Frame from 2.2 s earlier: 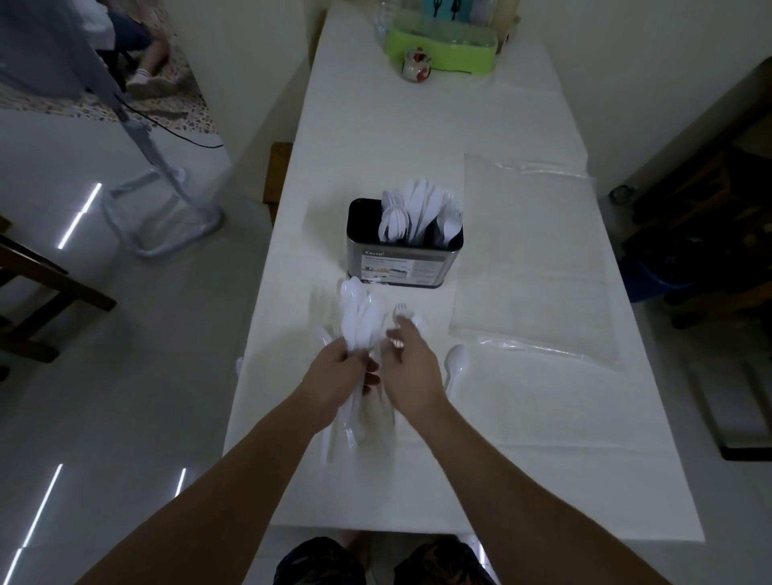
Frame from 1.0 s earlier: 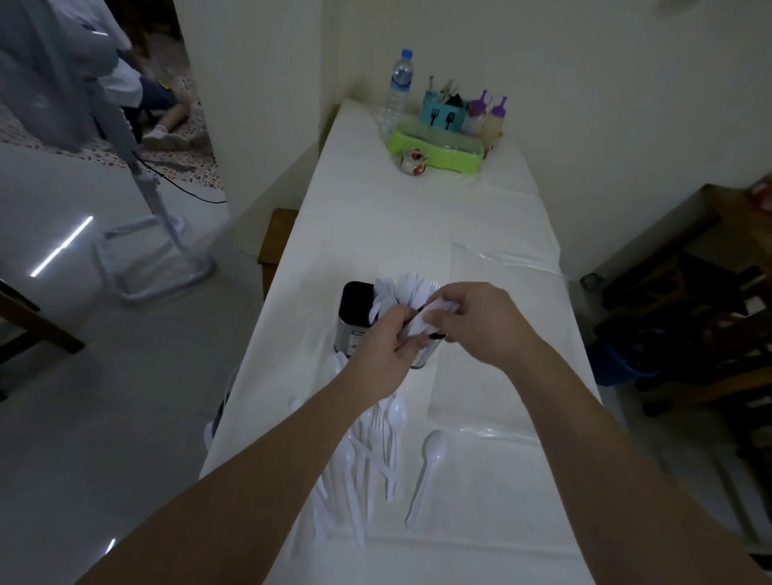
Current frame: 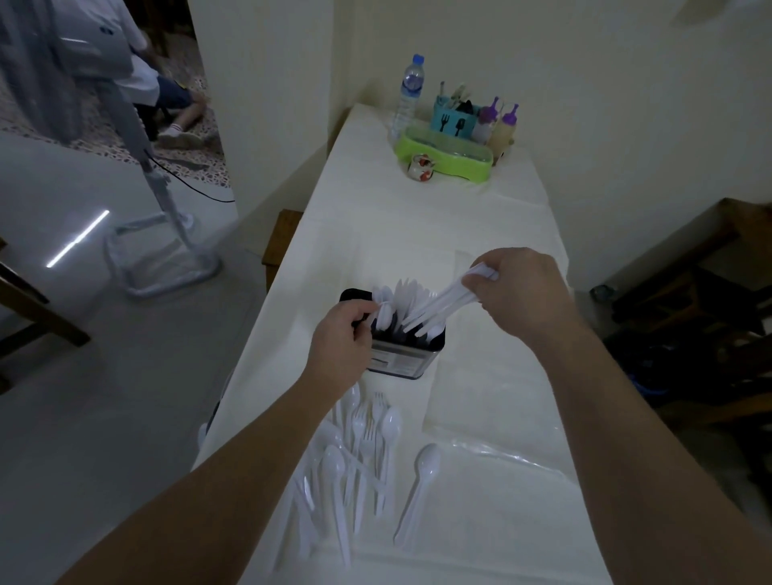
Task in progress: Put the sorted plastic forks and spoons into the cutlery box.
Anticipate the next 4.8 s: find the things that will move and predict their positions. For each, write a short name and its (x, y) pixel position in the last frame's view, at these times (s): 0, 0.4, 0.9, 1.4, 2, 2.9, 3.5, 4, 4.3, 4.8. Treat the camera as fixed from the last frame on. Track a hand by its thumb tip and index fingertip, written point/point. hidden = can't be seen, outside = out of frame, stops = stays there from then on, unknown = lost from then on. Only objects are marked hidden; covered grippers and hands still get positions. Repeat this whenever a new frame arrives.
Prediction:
bunch of white plastic cutlery: (444, 303) (421, 309) (408, 313) (411, 314) (407, 312) (405, 307) (412, 310) (409, 308) stops
left hand: (361, 324)/(373, 305) (345, 333)/(357, 313) (325, 337)/(337, 320) (327, 342)/(339, 332) (336, 340)/(348, 331) (339, 340)/(351, 330) (340, 341)/(354, 331) (362, 352)/(372, 330) (365, 372)/(369, 334) (368, 375)/(369, 332)
right hand: (474, 271)/(471, 278) (441, 280)/(445, 286) (426, 282)/(427, 285) (436, 289)/(429, 290) (418, 289)/(419, 288) (403, 297)/(412, 278) (432, 268)/(426, 279) (427, 273)/(420, 280) (429, 274)/(420, 280) (427, 304)/(415, 306)

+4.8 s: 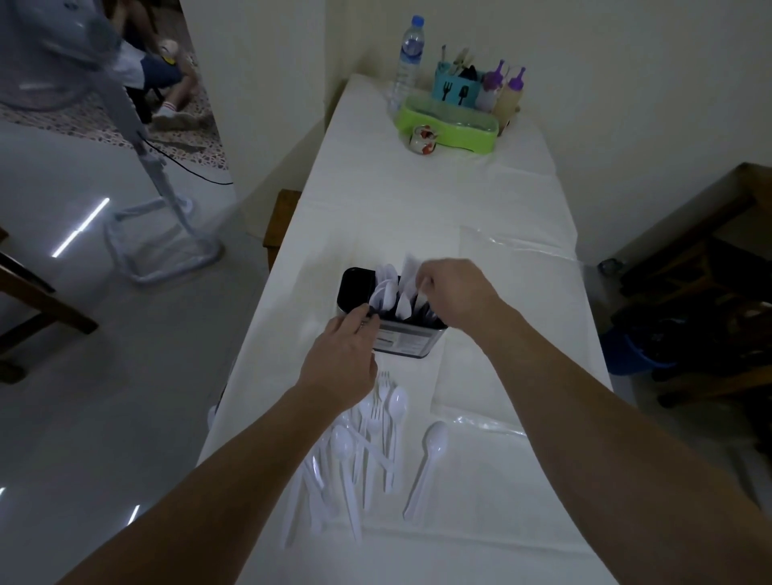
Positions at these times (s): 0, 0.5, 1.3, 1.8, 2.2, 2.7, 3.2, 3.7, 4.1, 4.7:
bunch of white plastic spoons: (426, 468) (426, 468) (437, 450) (415, 440) (353, 423) (323, 448) (319, 452) (303, 444) (308, 442) (284, 439)
left hand: (373, 355)/(373, 312) (373, 353)/(377, 313) (349, 414)/(354, 399) (383, 424)/(385, 440) (353, 420)/(363, 425) (325, 420)/(333, 420) (330, 428)/(336, 432) (306, 419)/(313, 418) (310, 433)/(321, 428) (284, 415)/(293, 415)
right hand: (431, 281)/(420, 284) (439, 282)/(439, 270) (432, 457)/(448, 457) (413, 449)/(406, 451) (385, 434)/(378, 432) (409, 432)/(408, 457) (331, 442)/(324, 461) (395, 434)/(397, 447) (321, 436)/(321, 439) (365, 447)/(365, 436)

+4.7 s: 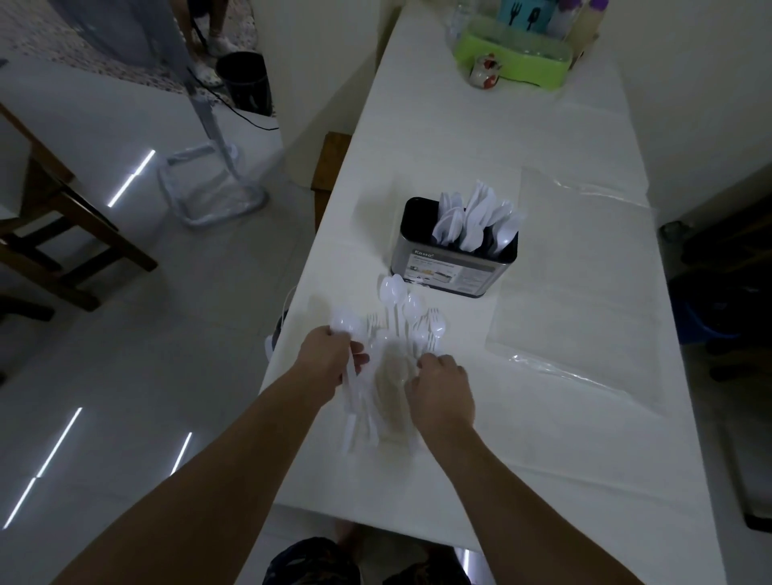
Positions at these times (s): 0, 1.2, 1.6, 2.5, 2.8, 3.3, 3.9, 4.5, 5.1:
bunch of white plastic spoons: (347, 356) (337, 354) (350, 354) (316, 350) (318, 352) (321, 353) (335, 359) (337, 362) (377, 333)
left hand: (345, 337)/(352, 339) (334, 333)/(338, 332) (353, 345)/(358, 343) (315, 330)/(318, 328) (318, 332)/(319, 328) (321, 332)/(319, 329) (336, 341)/(339, 339) (336, 346)/(345, 350) (382, 338)/(389, 339)
right hand: (421, 373)/(420, 364) (402, 409)/(408, 414) (373, 369)/(379, 374) (374, 405)/(391, 405) (378, 404)/(382, 413) (407, 400)/(404, 405) (397, 396)/(395, 407) (359, 389)/(352, 397) (383, 336)/(396, 353)

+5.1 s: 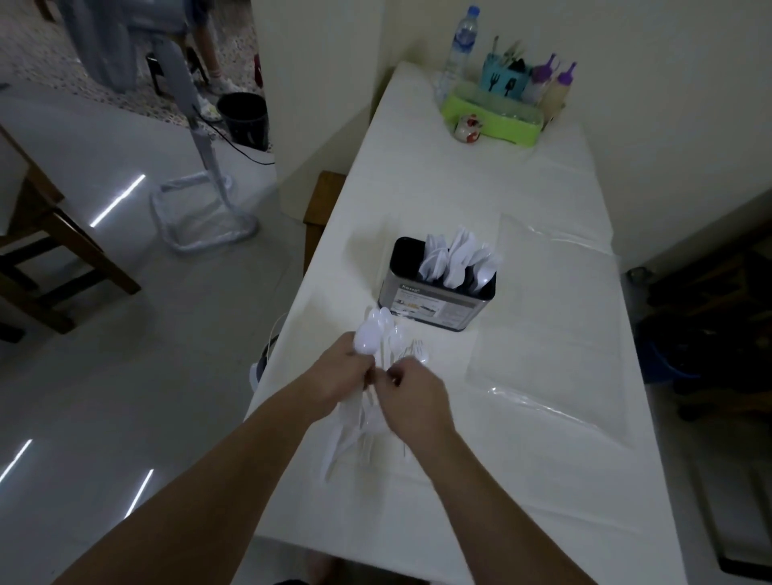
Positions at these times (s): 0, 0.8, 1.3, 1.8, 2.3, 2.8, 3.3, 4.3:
bunch of white plastic spoons: (365, 362) (429, 243) (423, 228) (412, 249) (407, 254) (408, 252) stops
bunch of white plastic spoons: hidden hidden hidden hidden hidden hidden (363, 416) (335, 388)
left hand: (370, 367)/(377, 368) (402, 284)/(398, 248) (403, 308)/(403, 266) (393, 315)/(403, 271) (385, 309)/(403, 268) (358, 321)/(364, 298) (376, 436)/(359, 423) (334, 384)/(337, 388)
right hand: (371, 365)/(383, 382) (460, 199)/(450, 198) (439, 194)/(434, 197) (417, 224)/(416, 230) (411, 242)/(412, 230) (407, 239)/(426, 222) (381, 332)/(382, 326) (378, 387)/(387, 383)

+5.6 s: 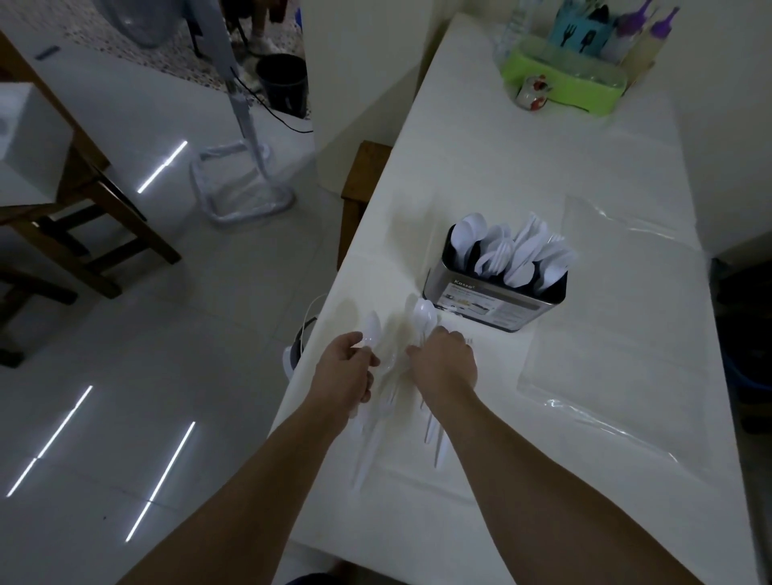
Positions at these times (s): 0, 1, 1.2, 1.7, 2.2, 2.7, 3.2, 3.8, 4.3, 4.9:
bunch of white plastic spoons: (367, 352) (373, 359) (370, 347) (341, 337) (376, 366) (379, 364) (371, 354) (378, 353) (355, 351) (337, 355)
white plastic fork: (368, 444) (368, 444) (368, 444) (368, 444) (368, 444) (368, 444) (368, 444) (368, 444) (385, 430) (404, 426)
left hand: (364, 350)/(363, 334) (372, 369)/(386, 370) (371, 347)/(393, 364) (349, 347)/(345, 350) (372, 379)/(358, 383) (379, 376)/(367, 379) (378, 370)/(377, 382) (394, 350)/(406, 370) (362, 345)/(369, 362) (350, 354)/(353, 368)
right hand: (414, 343)/(435, 342) (386, 364)/(387, 363) (375, 370)/(373, 357) (420, 399)/(421, 403) (427, 398)/(434, 403) (431, 396)/(436, 405) (444, 404)/(439, 414) (411, 399)/(406, 414) (384, 420)/(393, 431) (403, 440)/(408, 457)

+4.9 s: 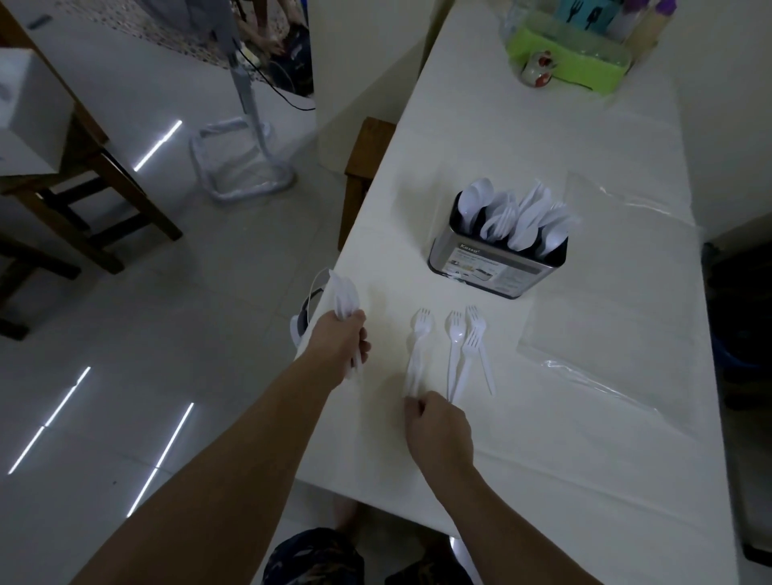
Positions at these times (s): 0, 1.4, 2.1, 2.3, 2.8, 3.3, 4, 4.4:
bunch of white plastic spoons: (347, 316) (455, 306) (489, 254) (500, 243) (502, 197) (485, 192) (463, 208) (470, 205)
left hand: (359, 316)/(363, 328) (452, 321)/(447, 301) (491, 269)/(472, 229) (490, 260)/(472, 267) (479, 236)/(467, 221) (461, 252)/(457, 220) (426, 246)/(426, 219) (407, 300)/(399, 304)
right hand: (410, 394)/(414, 411) (465, 284)/(467, 270) (493, 240)/(488, 231) (520, 215)/(514, 204) (528, 157)/(528, 146) (499, 169)/(498, 158) (465, 213)/(474, 198) (461, 203)/(466, 187)

